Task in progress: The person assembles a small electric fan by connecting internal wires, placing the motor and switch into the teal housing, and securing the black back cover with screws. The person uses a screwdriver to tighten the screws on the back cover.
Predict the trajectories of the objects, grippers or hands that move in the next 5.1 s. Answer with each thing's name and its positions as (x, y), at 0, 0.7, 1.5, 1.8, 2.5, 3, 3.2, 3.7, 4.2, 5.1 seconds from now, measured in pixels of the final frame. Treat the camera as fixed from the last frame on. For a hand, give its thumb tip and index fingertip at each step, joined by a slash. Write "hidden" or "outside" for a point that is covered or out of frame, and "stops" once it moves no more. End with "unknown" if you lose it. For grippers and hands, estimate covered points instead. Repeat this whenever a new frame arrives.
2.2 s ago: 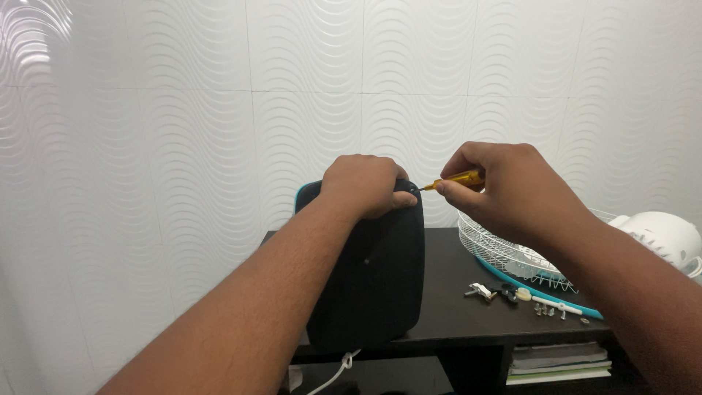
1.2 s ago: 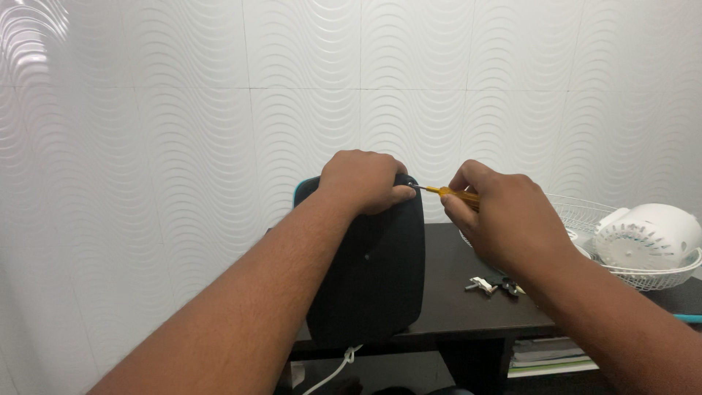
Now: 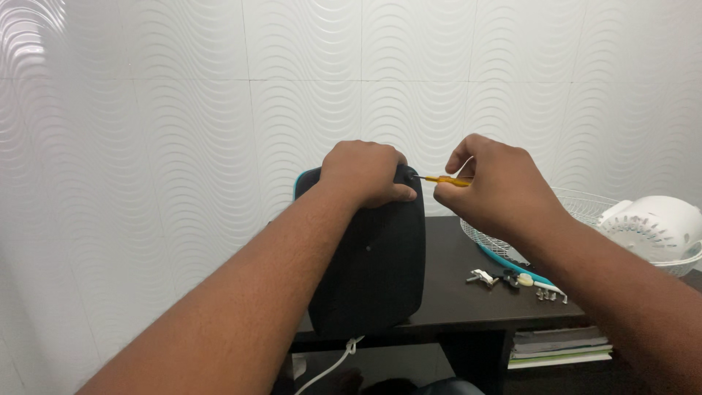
yellow-handled screwdriver: (451, 181) (453, 180) (442, 174) (453, 179) (436, 172) (447, 174) (441, 173) (443, 173) (442, 178) (431, 171)
right hand: (441, 192)/(456, 176) (444, 190)/(452, 180) (440, 169)/(457, 177) (440, 186)/(453, 175) (433, 172)/(450, 177) (435, 182)/(447, 176) (432, 175)/(450, 188) (432, 183)/(440, 177) (428, 183)/(439, 176) (426, 180)/(429, 177)

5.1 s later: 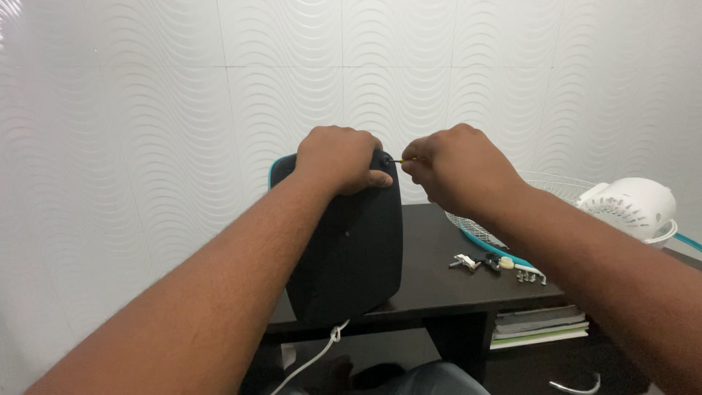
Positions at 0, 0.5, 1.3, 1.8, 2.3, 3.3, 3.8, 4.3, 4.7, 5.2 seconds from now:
teal fan base with black back cover: (346, 234) (346, 234) (361, 237) (346, 233) (344, 234) (341, 233) (339, 234) (344, 231) (349, 231) (331, 209)
yellow-handled screwdriver: (412, 160) (415, 170) (410, 271) (411, 271) (497, 250) (490, 259) (498, 227) (491, 259) (474, 260) (470, 264)
black rubber foot with screw: hidden hidden hidden hidden hidden hidden (483, 241) (465, 258) (450, 270) (444, 273)
left hand: (389, 188)/(369, 160) (390, 189)/(372, 162) (364, 187)/(338, 145) (334, 287)/(305, 271) (328, 287)/(301, 269) (329, 286)/(300, 267) (328, 285)/(296, 270) (331, 283)/(299, 272) (330, 282)/(306, 273) (309, 254)/(305, 256)
right hand: (407, 169)/(410, 167) (419, 174)/(418, 183) (381, 265)/(400, 290) (383, 266)/(394, 284) (490, 262)/(495, 257) (495, 273)/(502, 272) (487, 239)/(485, 241) (468, 250)/(456, 256) (457, 265)/(449, 268) (454, 274)/(445, 270)

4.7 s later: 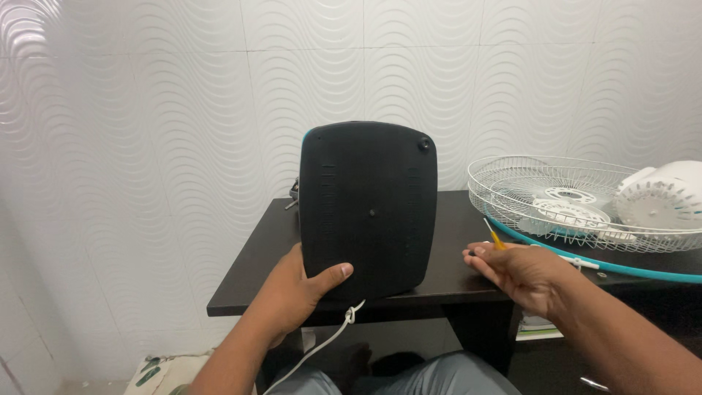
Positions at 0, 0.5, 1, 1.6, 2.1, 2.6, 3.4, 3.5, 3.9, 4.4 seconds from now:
teal fan base with black back cover: (371, 212) (352, 190) (331, 184) (338, 187) (352, 193) (373, 203) stops
yellow-handled screwdriver: (498, 242) (494, 246) (500, 248) (497, 248) (490, 242) (496, 252) (472, 253) (472, 254) (481, 262) (478, 276)
black rubber foot with screw: (472, 252) (466, 256) (474, 255) (471, 254) (473, 257) (476, 264) (442, 271) (442, 273) (440, 278) (438, 286)
left hand: (352, 262)/(327, 254) (331, 235)/(326, 237) (318, 229)/(320, 234) (321, 232)/(321, 236) (332, 236)/(324, 240) (346, 249)/(297, 240) (436, 275)/(446, 272) (435, 277)/(447, 272) (434, 285)/(442, 276) (433, 290)/(445, 283)
right hand: (480, 248)/(471, 251) (477, 257)/(467, 253) (481, 257)/(474, 252) (479, 251)/(471, 252) (479, 247)/(472, 260) (481, 250)/(473, 263) (455, 260)/(441, 266) (454, 265)/(442, 270) (458, 274)/(449, 277) (454, 281)/(449, 285)

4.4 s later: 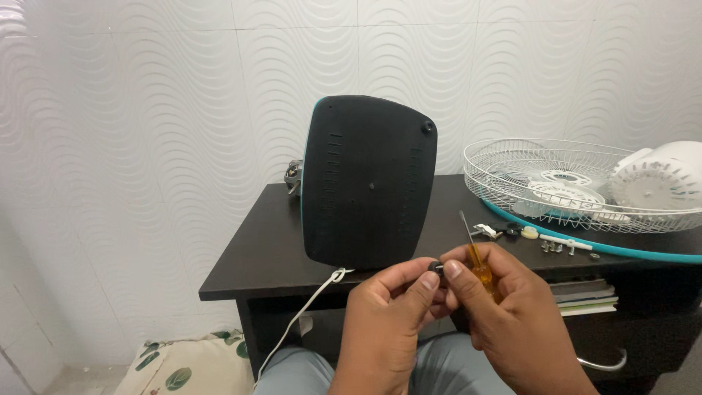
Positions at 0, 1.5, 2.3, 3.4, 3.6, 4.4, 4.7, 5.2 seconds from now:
yellow-handled screwdriver: (476, 258) (460, 269) (454, 273) (449, 280) (448, 276) (453, 276) (453, 268) (436, 245)
black rubber foot with screw: (435, 269) (428, 275) (425, 279) (431, 286) (435, 287) (431, 285) (431, 283) (426, 253)
left hand: (431, 273)/(443, 266) (428, 273)/(427, 266) (424, 279)/(424, 272) (423, 288)/(431, 281) (425, 290)/(434, 282) (417, 279)/(427, 290) (422, 275)/(433, 284) (343, 209)/(282, 210)
right hand: (452, 263)/(447, 268) (440, 275)/(439, 288) (436, 287)/(440, 296) (435, 282)/(434, 294) (443, 282)/(443, 301) (441, 281)/(435, 288) (436, 274)/(432, 289) (431, 254)/(433, 259)

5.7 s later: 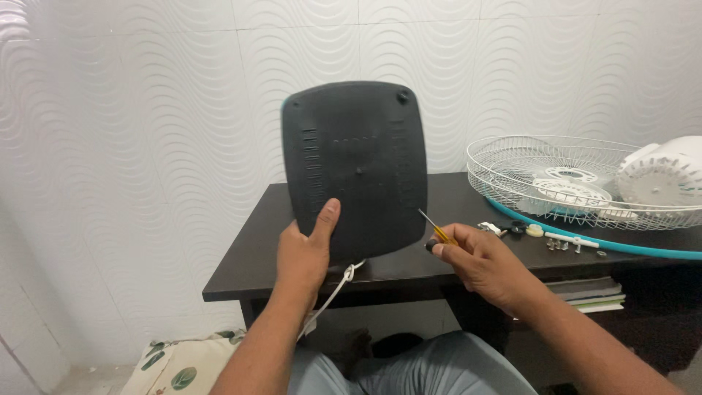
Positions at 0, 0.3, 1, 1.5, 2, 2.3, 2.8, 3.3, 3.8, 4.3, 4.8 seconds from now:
teal fan base with black back cover: (358, 171) (340, 166) (355, 172) (361, 175) (358, 175) (351, 180) (353, 184) (384, 149) (377, 141) (402, 145) (399, 153)
yellow-handled screwdriver: (442, 234) (439, 224) (434, 224) (433, 225) (428, 222) (430, 223) (438, 220) (437, 211) (424, 209) (432, 216) (419, 220)
black rubber foot with screw: (431, 245) (431, 235) (424, 232) (422, 233) (418, 236) (418, 235) (424, 235) (425, 224) (409, 224) (405, 230) (399, 234)
left hand: (339, 198)/(320, 219) (320, 198)/(331, 224) (335, 203)/(324, 211) (339, 207)/(328, 228) (335, 206)/(324, 221) (334, 225)/(281, 226) (404, 250)/(401, 277) (402, 245)/(386, 245) (402, 222)/(402, 219) (398, 224)/(397, 219) (391, 229)/(392, 223)
right hand: (434, 245)/(431, 250) (436, 233)/(430, 241) (426, 234)/(422, 236) (423, 235)/(425, 236) (416, 236)/(410, 229) (417, 235)/(411, 233) (427, 234)/(428, 242) (428, 221)/(422, 225) (416, 219)/(413, 229) (412, 223)/(421, 238) (402, 227)/(415, 243)

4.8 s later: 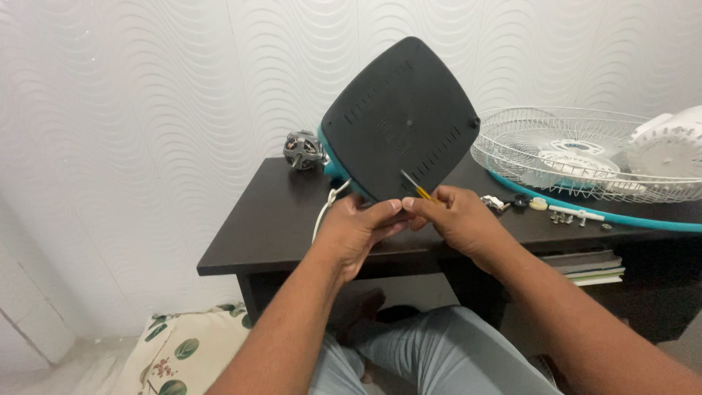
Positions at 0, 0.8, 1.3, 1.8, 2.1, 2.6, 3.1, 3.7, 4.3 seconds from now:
yellow-handled screwdriver: (423, 193) (430, 196) (430, 196) (430, 198) (426, 199) (446, 226) (459, 218) (454, 208) (448, 197)
left hand: (395, 202)/(395, 197) (406, 198)/(407, 207) (405, 193)/(405, 206) (406, 192)/(406, 208) (405, 191)/(406, 206) (402, 193)/(401, 207) (402, 193)/(401, 204) (402, 192)/(402, 203) (401, 193)/(399, 208)
right hand: (406, 200)/(419, 218) (409, 209)/(426, 227) (408, 206)/(430, 229) (411, 206)/(428, 225) (417, 207)/(429, 219) (462, 234)/(463, 227) (448, 227)/(454, 214) (442, 217)/(443, 202) (427, 202)/(443, 195)

